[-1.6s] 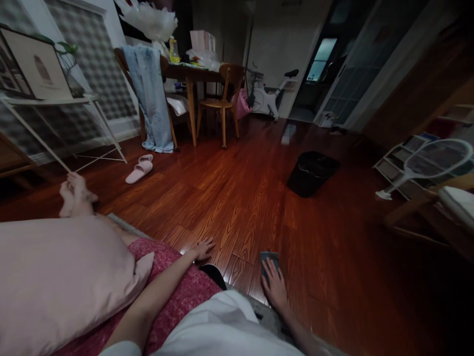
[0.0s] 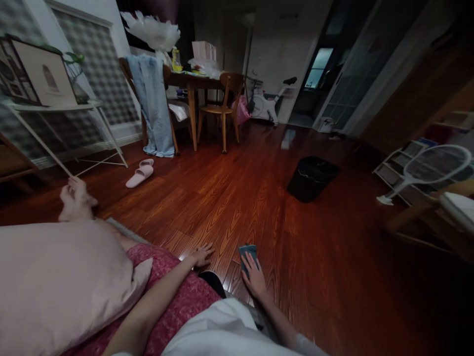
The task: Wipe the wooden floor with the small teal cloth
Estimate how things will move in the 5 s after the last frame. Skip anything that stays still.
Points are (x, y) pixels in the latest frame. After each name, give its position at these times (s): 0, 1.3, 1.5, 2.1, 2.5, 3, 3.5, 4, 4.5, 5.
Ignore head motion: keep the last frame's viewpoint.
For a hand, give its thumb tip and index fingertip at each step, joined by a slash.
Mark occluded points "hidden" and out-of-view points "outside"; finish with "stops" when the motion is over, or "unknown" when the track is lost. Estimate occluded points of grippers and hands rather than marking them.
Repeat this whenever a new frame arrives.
small teal cloth: (248, 257) (275, 261) (297, 260) (255, 270) (254, 248) (251, 265) (253, 238) (252, 270) (257, 245) (268, 258)
right hand: (243, 270)/(240, 256) (267, 270)/(266, 258) (281, 257)/(289, 251) (247, 292)/(248, 267) (255, 266)/(250, 247) (243, 278)/(242, 264) (242, 241)/(246, 232) (243, 285)/(241, 269) (247, 252)/(249, 242) (255, 263)/(258, 252)

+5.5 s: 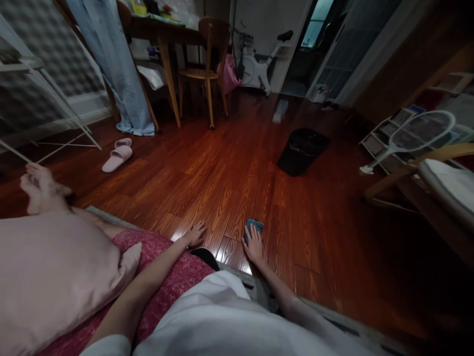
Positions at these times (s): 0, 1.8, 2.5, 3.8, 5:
small teal cloth: (254, 230) (280, 195) (283, 221) (258, 213) (243, 237)
left hand: (203, 240)/(209, 228) (237, 262)/(239, 226) (235, 265)/(241, 229) (231, 247)/(235, 228) (214, 246)/(216, 229)
right hand: (243, 239)/(246, 226) (267, 196)/(272, 192) (272, 227)/(275, 217) (246, 218)/(251, 210) (236, 251)/(233, 238)

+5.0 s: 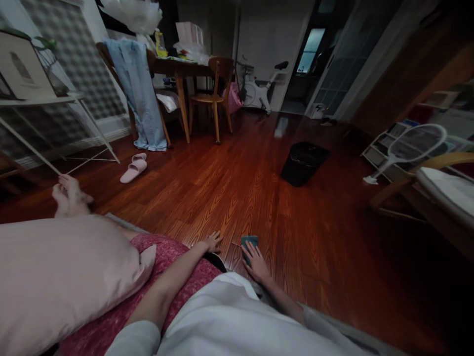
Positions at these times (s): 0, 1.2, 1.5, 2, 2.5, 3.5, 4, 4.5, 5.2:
small teal cloth: (250, 246) (260, 235) (237, 237) (241, 235) (241, 226) (252, 196) (268, 197) (232, 203) (253, 218)
left hand: (221, 255)/(223, 238) (220, 255)/(223, 238) (221, 255)/(224, 238) (223, 256)/(224, 239) (222, 255)/(224, 239) (236, 261)/(232, 231) (234, 264)/(230, 233) (236, 261)/(233, 228) (235, 257)/(231, 229)
right hand: (243, 261)/(240, 247) (247, 241)/(251, 231) (229, 248)/(228, 235) (231, 246)/(232, 234) (234, 236)/(234, 225) (242, 201)/(245, 196) (256, 199)/(262, 195) (225, 213)/(225, 204) (243, 225)/(245, 217)

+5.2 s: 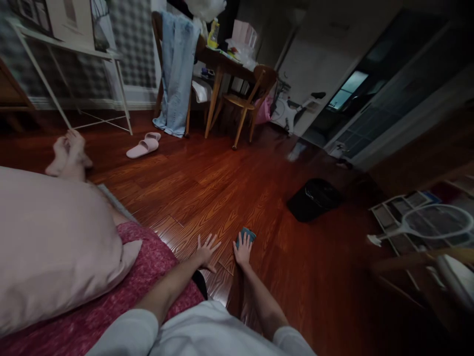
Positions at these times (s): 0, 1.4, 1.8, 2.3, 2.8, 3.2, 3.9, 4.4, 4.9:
small teal cloth: (247, 237) (262, 262) (231, 245) (226, 255) (218, 239) (153, 215) (214, 241) (180, 218) (216, 241)
left hand: (216, 274)/(221, 241) (201, 263)/(215, 246) (202, 263)/(215, 244) (228, 282)/(238, 255) (221, 258)/(227, 240) (171, 219)/(159, 211) (213, 268)/(221, 250) (189, 229)/(186, 218) (213, 267)/(222, 252)
right hand: (234, 241)/(239, 233) (249, 263)/(255, 254) (218, 252)/(222, 241) (252, 255)/(255, 245) (254, 251)/(262, 245) stops

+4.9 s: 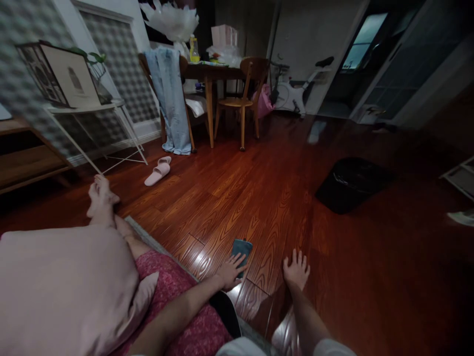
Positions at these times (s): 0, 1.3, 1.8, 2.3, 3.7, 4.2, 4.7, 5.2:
small teal cloth: (241, 255) (211, 235) (243, 257) (212, 235) (246, 259) (233, 244) (192, 233) (238, 254)
left hand: (243, 285)/(250, 266) (220, 250)/(221, 237) (244, 291)/(249, 268) (221, 252)/(222, 239) (250, 293)/(253, 271) (242, 264)/(241, 243) (198, 246)/(196, 226) (235, 273)/(246, 258)

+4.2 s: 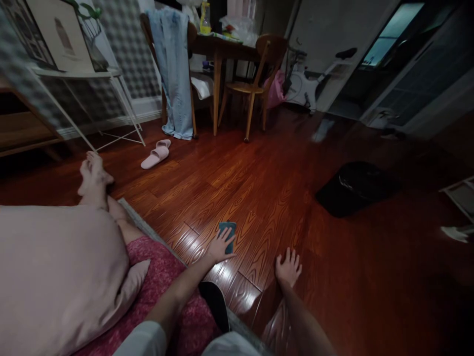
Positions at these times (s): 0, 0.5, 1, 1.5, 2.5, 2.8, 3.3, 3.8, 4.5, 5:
small teal cloth: (227, 236) (186, 221) (232, 246) (182, 224) (206, 229) (234, 245) (195, 227) (206, 227) (221, 235) (215, 237)
left hand: (234, 257)/(235, 236) (191, 235)/(192, 215) (227, 264)/(239, 250) (190, 233)/(188, 221) (208, 246)/(213, 230) (231, 265)/(241, 250) (199, 240)/(202, 226) (206, 241)/(211, 227) (220, 252)/(227, 238) (217, 256)/(223, 242)

